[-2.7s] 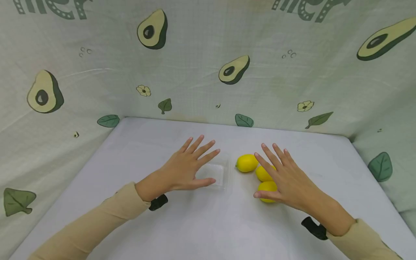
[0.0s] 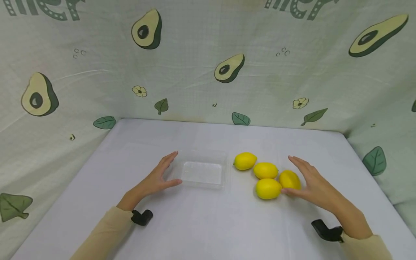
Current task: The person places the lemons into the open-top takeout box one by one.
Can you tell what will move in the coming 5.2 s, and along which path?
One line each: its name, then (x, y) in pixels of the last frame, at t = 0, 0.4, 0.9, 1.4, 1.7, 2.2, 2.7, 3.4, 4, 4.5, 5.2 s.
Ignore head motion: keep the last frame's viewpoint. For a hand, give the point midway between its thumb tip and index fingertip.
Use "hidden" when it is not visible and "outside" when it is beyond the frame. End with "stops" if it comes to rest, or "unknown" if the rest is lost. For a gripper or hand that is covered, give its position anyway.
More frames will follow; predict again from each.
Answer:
yellow lemon: (290, 181) (290, 181) (290, 181) (290, 181) (289, 182) (289, 182) (289, 176) (270, 166) (252, 162) (241, 162) (224, 162)
right hand: (289, 175) (292, 177) (293, 183) (292, 183) (291, 182) (292, 182) (292, 176) (274, 165) (255, 161) (244, 161) (230, 160)

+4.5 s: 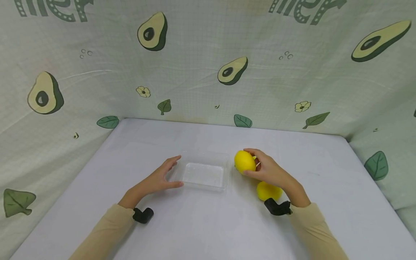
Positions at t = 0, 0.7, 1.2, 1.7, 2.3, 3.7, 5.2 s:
yellow lemon: (245, 162) (231, 161) (227, 160) (198, 169) stops
right hand: (246, 163) (232, 162) (228, 160) (226, 159) (226, 164) (265, 165) (271, 191)

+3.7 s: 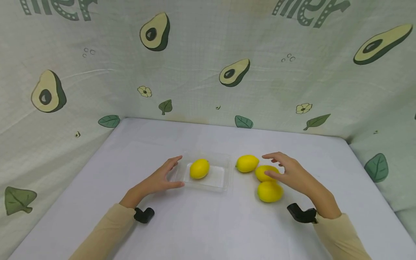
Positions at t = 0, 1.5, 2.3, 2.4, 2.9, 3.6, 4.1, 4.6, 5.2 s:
yellow lemon: (270, 191) (270, 190) (269, 191) (269, 190) (266, 184) (254, 173) (240, 167) (228, 164) (220, 164)
right hand: (266, 166) (272, 192) (270, 193) (270, 192) (268, 187) (256, 175) (240, 169) (227, 166) (221, 165)

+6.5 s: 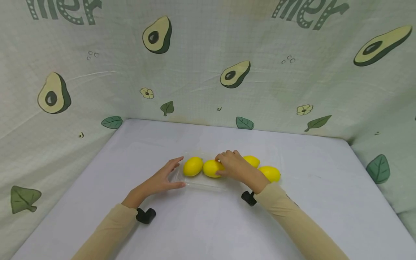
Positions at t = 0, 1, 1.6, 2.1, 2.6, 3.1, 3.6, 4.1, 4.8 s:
right hand: (217, 170) (239, 162) (258, 164) (266, 171) (269, 174) (271, 176) (271, 177) (269, 178) (266, 175)

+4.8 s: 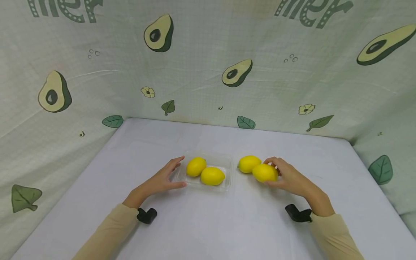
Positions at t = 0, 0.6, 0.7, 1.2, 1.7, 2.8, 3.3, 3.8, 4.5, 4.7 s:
yellow lemon: (265, 173) (253, 169) (248, 168) (230, 171) (213, 175) (203, 176) stops
right hand: (268, 175) (255, 172) (251, 171) (232, 173) (214, 177) (204, 176) (204, 179) (201, 178) (198, 176) (206, 168)

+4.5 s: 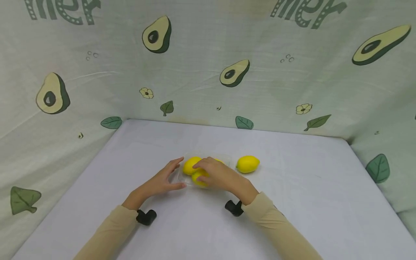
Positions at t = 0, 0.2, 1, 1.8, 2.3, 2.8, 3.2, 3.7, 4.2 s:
right hand: (197, 176) (204, 168) (237, 154) (246, 162) (248, 165) (248, 166) (248, 166) (248, 163) (243, 161)

